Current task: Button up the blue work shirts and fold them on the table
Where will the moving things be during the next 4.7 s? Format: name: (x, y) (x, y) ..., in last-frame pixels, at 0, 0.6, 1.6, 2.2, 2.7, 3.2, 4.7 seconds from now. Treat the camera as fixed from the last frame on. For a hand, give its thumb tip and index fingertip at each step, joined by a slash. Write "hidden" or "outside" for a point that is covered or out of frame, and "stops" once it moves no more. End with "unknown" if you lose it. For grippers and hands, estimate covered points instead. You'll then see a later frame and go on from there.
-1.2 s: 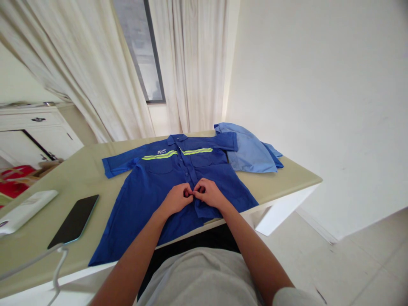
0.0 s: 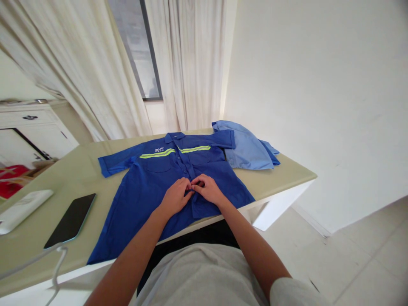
royal blue work shirt with reflective stripe: (177, 176) (180, 182) (174, 189) (176, 184) (176, 184) (176, 184) (178, 178)
left hand: (191, 191)/(190, 191) (185, 205)/(195, 196) (185, 168)/(180, 162) (224, 171)/(218, 162) (191, 161)/(189, 156) (174, 153)/(173, 156) (149, 148)/(150, 147)
right hand: (193, 188)/(192, 185) (191, 209)/(192, 186) (175, 215)/(181, 200) (170, 242)/(171, 210) (181, 233)/(184, 202) (186, 151)/(186, 146) (197, 142)/(197, 141)

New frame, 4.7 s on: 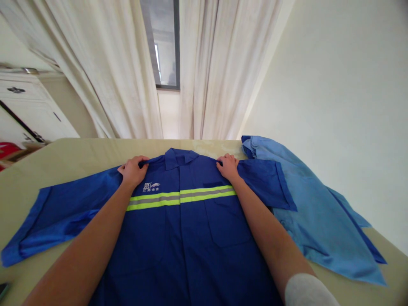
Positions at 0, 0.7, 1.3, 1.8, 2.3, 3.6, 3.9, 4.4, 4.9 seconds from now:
royal blue work shirt with reflective stripe: (182, 229) (181, 229) (182, 230) (183, 231) (181, 230) (173, 252) (175, 256) (173, 256) (179, 250)
left hand: (147, 164)/(149, 161) (153, 163)/(153, 161) (143, 159)/(143, 167) (135, 164)/(136, 157) (189, 181)/(190, 169) (94, 148)/(86, 151) (134, 174)/(138, 143) (106, 230)/(121, 213) (137, 174)/(132, 169)
right hand: (217, 163)/(217, 161) (220, 164)/(216, 161) (225, 162)/(221, 159) (221, 164)/(220, 159) (220, 162)/(216, 156) (181, 185)/(172, 180) (181, 184)/(175, 181) (181, 185)/(172, 179) (175, 194)/(172, 192)

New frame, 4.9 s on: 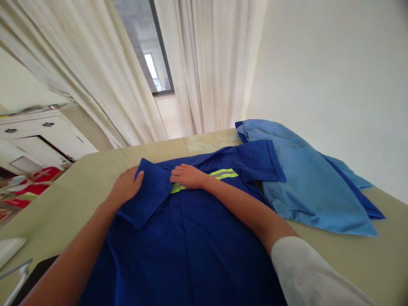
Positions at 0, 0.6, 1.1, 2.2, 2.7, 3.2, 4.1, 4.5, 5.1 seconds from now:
royal blue work shirt with reflective stripe: (185, 228) (185, 220) (192, 223) (191, 223) (195, 231) (190, 250) (188, 274) (190, 277) (163, 208)
left hand: (141, 172)/(138, 168) (161, 168)/(155, 162) (163, 170)/(160, 163) unknown
right hand: (175, 183)/(173, 182) (168, 192)/(175, 190) (258, 149)/(272, 150) (224, 193)/(215, 182) (234, 209)/(225, 203) (241, 203)/(234, 201) outside/(318, 296) outside (306, 158)/(287, 164)

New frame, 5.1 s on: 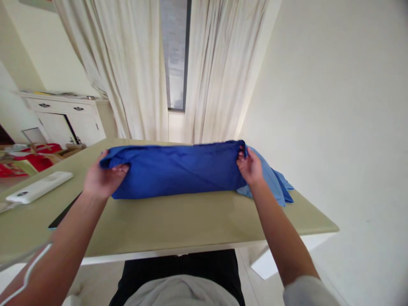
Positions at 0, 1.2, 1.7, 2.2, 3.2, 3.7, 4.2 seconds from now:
royal blue work shirt with reflective stripe: (175, 172) (173, 221) (169, 229) (171, 223) (255, 174) stops
right hand: (247, 149)/(241, 153) (235, 196)/(234, 190) (209, 200)/(208, 192) (223, 208)/(218, 198) (223, 178)/(223, 176) (224, 177)/(224, 178) (232, 171)/(232, 166)

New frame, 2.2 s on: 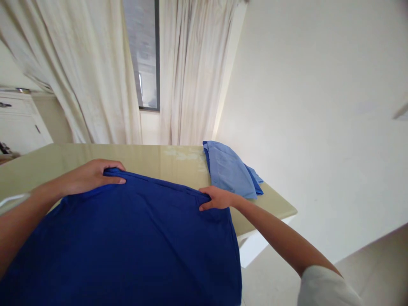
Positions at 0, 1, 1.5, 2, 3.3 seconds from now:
royal blue work shirt with reflective stripe: (140, 242) (230, 172) (233, 173) (233, 173) (228, 181)
left hand: (128, 182)/(125, 179) (201, 178)/(202, 176) unknown
right hand: (201, 212)/(196, 202) (201, 179)/(201, 177) (202, 178)/(202, 179) (209, 171)/(210, 166) (234, 171)/(241, 181)

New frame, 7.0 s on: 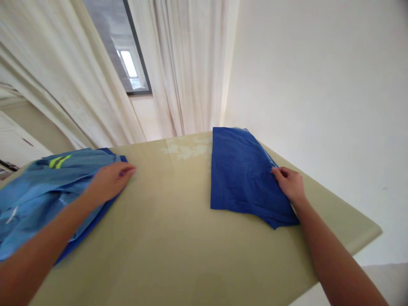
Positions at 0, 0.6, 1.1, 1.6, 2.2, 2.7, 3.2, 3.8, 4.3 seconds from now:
royal blue work shirt with reflective stripe: (245, 177) (244, 176) (212, 169) (67, 195) (68, 229) stops
light blue work shirt with reflective stripe: hidden hidden (260, 176) (260, 176) (245, 167) (216, 159) (139, 172) (11, 194) (11, 194)
slate blue work shirt with white logo: hidden hidden hidden hidden hidden (257, 162) (257, 162) (243, 156) (129, 137)
left hand: (135, 170)/(137, 170) (218, 171)/(218, 170) (175, 135)/(173, 134) (59, 132)/(67, 129) (228, 177)/(225, 176) (179, 138)/(181, 138) unknown

